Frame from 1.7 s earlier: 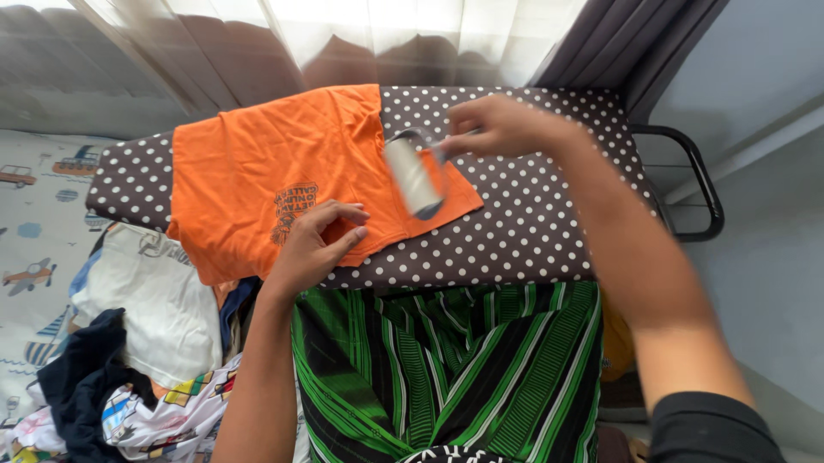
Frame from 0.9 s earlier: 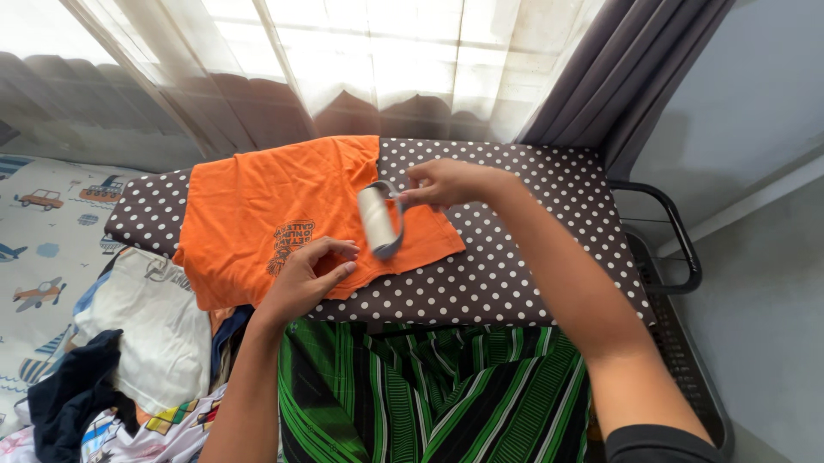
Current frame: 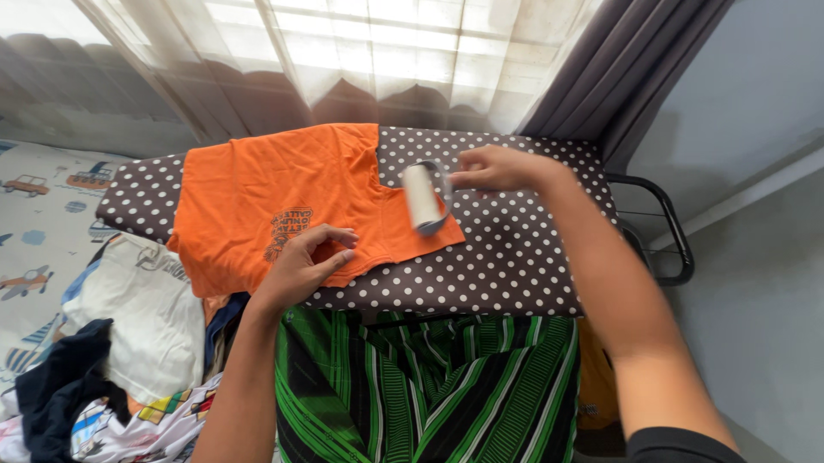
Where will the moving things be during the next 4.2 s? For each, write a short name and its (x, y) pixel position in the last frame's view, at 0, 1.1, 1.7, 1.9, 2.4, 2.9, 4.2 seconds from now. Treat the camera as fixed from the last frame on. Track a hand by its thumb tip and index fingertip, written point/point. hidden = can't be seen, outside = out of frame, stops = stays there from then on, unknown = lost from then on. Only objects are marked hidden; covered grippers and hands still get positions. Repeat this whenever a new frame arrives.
gray lint roller with white roll: (431, 194) (408, 187) (389, 186) (448, 186) (401, 234) (422, 230) (560, 180)
left hand: (350, 253)/(353, 241) (367, 192)/(377, 180) (359, 198)/(365, 185) (360, 200)/(367, 184) (365, 203)/(369, 182) (364, 204)/(369, 184) (353, 269)/(361, 300)
right hand: (449, 180)/(468, 188) (430, 178)/(453, 187) (411, 176)/(433, 185) (466, 176)/(486, 185) (421, 211)/(447, 210) (441, 211)/(460, 214) (565, 184)/(596, 170)

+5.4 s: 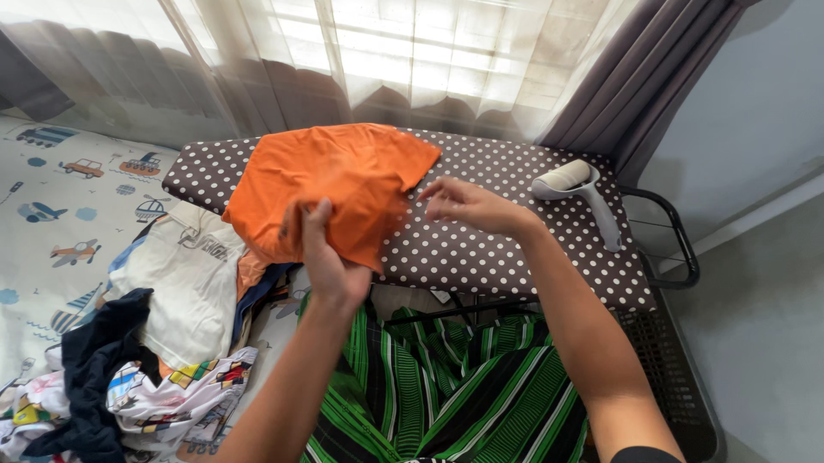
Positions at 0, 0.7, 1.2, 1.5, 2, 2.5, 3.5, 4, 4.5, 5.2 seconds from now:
orange printed T-shirt: (328, 190) (329, 106) (418, 40) (377, 179) (396, 217) (400, 217) (400, 217) (400, 217) (399, 228) (403, 236)
right hand: (430, 212)/(425, 191) (475, 78)/(470, 83) (570, 17)/(569, 20) (518, 209)/(512, 208) (518, 292)/(503, 279) (467, 170)/(473, 141) (448, 219)/(470, 184) (477, 295)/(488, 245) (535, 304)/(506, 277) (493, 239)/(494, 198)

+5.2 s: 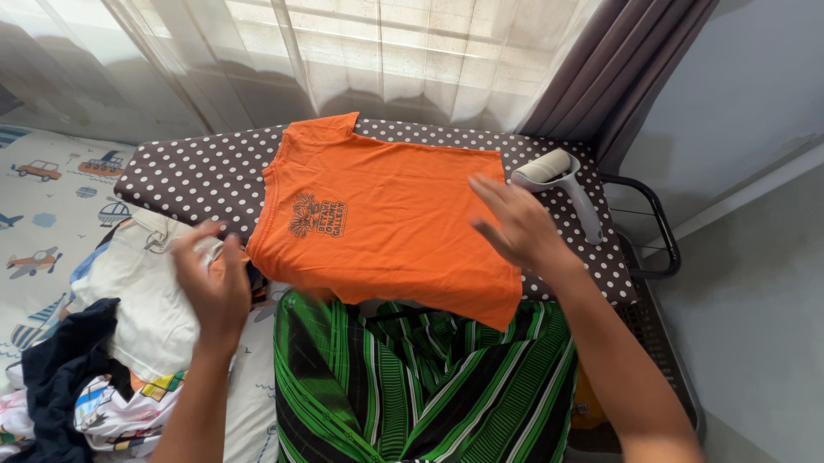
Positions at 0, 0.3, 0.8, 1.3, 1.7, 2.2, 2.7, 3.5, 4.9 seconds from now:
gray lint roller with white roll: (551, 175) (551, 175) (551, 175) (551, 175) (421, 151) (367, 143) (500, 165) (535, 183) (321, 153)
left hand: (234, 240)/(219, 231) (347, 160)/(319, 127) (328, 158)/(302, 131) (287, 159)/(291, 134) (286, 164)/(288, 141) (284, 164)/(285, 141) (282, 161)/(284, 140) (283, 157)/(284, 132) (262, 160)/(263, 151)
right hand: (477, 224)/(477, 181) (435, 175)/(457, 142) (469, 173)/(490, 133) (575, 190)/(583, 182) (452, 152)/(455, 139) (400, 147)/(401, 135) (532, 168)/(533, 154) (569, 186)/(567, 174) (351, 154)/(351, 142)

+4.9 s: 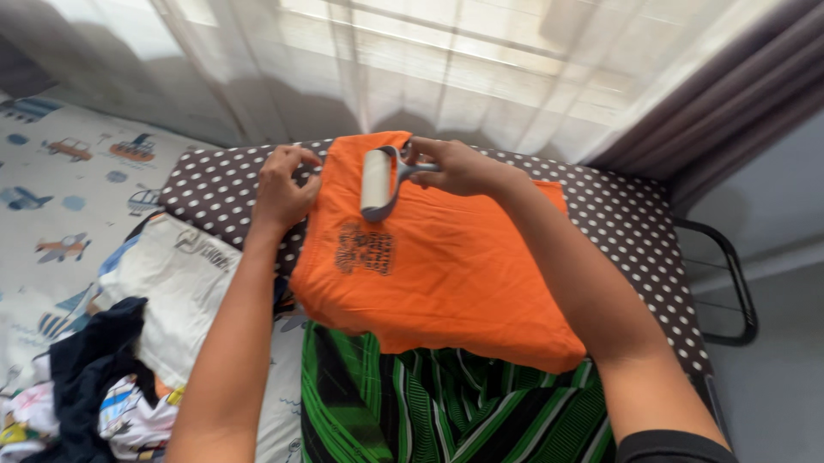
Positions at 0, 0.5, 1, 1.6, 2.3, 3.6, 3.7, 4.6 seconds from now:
gray lint roller with white roll: (385, 179) (404, 179) (334, 177) (316, 177) (433, 194) (313, 204) (348, 184) (408, 180)
left hand: (314, 173)/(315, 163) (316, 171)/(317, 172) (259, 152)/(269, 144) (223, 143)/(261, 141) (343, 217)/(335, 190) (235, 157)/(268, 161) (234, 157)/(269, 162) (309, 205)/(308, 187)
right hand: (412, 177)/(412, 163) (434, 176)/(429, 163) (362, 177)/(361, 165) (345, 178)/(345, 164) (463, 191)/(460, 179) (346, 205)/(346, 192) (385, 189)/(381, 173) (436, 184)/(436, 163)

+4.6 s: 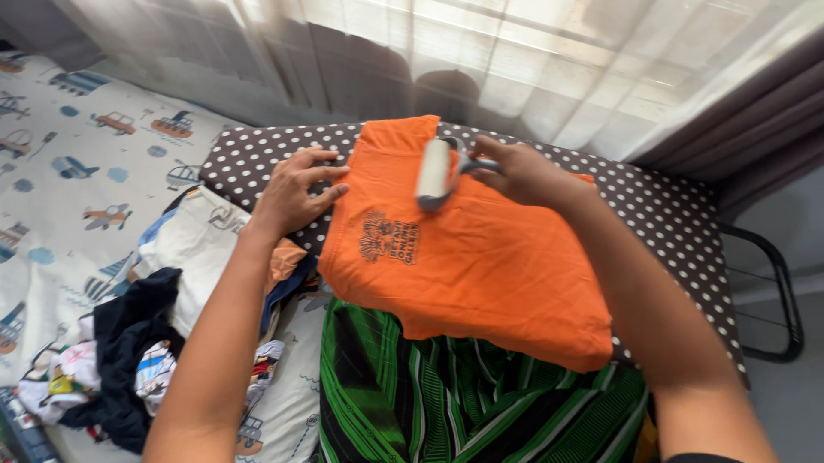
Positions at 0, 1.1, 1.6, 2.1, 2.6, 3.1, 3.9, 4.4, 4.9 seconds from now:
gray lint roller with white roll: (443, 171) (584, 191) (510, 171) (579, 183) (601, 188) (601, 184) (595, 216) (426, 202) (555, 218)
left hand: (343, 190)/(343, 172) (379, 173)/(376, 142) (381, 172)/(374, 142) (380, 170)/(374, 140) (379, 170)/(373, 139) (380, 170)/(374, 139) (383, 173)/(376, 137) (375, 175)/(370, 143) (371, 161)/(359, 128)
right hand: (471, 176)/(473, 155) (618, 198)/(615, 177) (537, 177)/(536, 161) (616, 193)/(610, 175) (632, 196)/(629, 174) (629, 190)/(628, 169) (633, 217)/(625, 200) (458, 206)/(455, 188) (593, 231)/(593, 219)

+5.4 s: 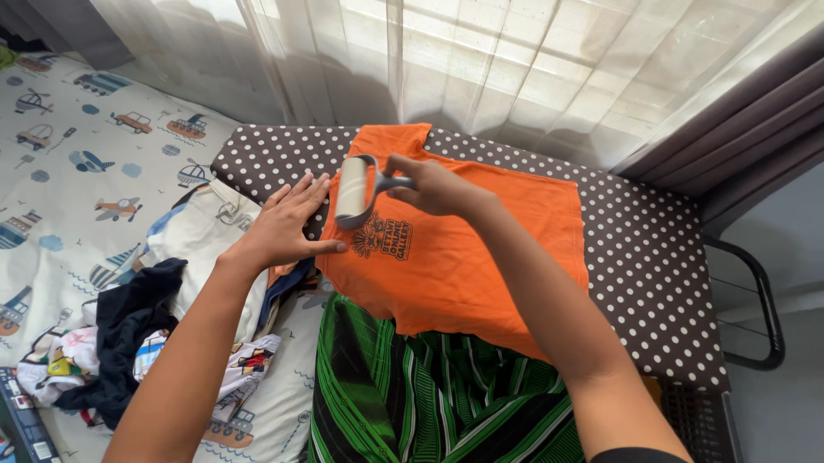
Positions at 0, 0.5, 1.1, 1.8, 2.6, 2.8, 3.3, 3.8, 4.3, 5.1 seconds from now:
gray lint roller with white roll: (362, 189) (406, 189) (499, 200) (424, 177) (549, 193) (496, 179) (538, 181) (467, 162) (454, 157) (621, 198)
left hand: (344, 252)/(327, 181) (339, 227)/(338, 187) (334, 223)/(328, 190) (387, 187)/(376, 155) (389, 189)/(375, 153) (386, 190)/(372, 154) (389, 188)/(374, 152) (390, 186)/(372, 155) (390, 184)/(374, 154) (365, 170)/(356, 141)
right hand: (392, 194)/(390, 178) (437, 194)/(436, 177) (535, 208)/(531, 191) (456, 188)/(456, 167) (580, 202)/(579, 183) (525, 187)/(525, 173) (568, 188)/(568, 171) (496, 171)/(497, 157) (482, 166)/(483, 148) (656, 218)/(652, 203)

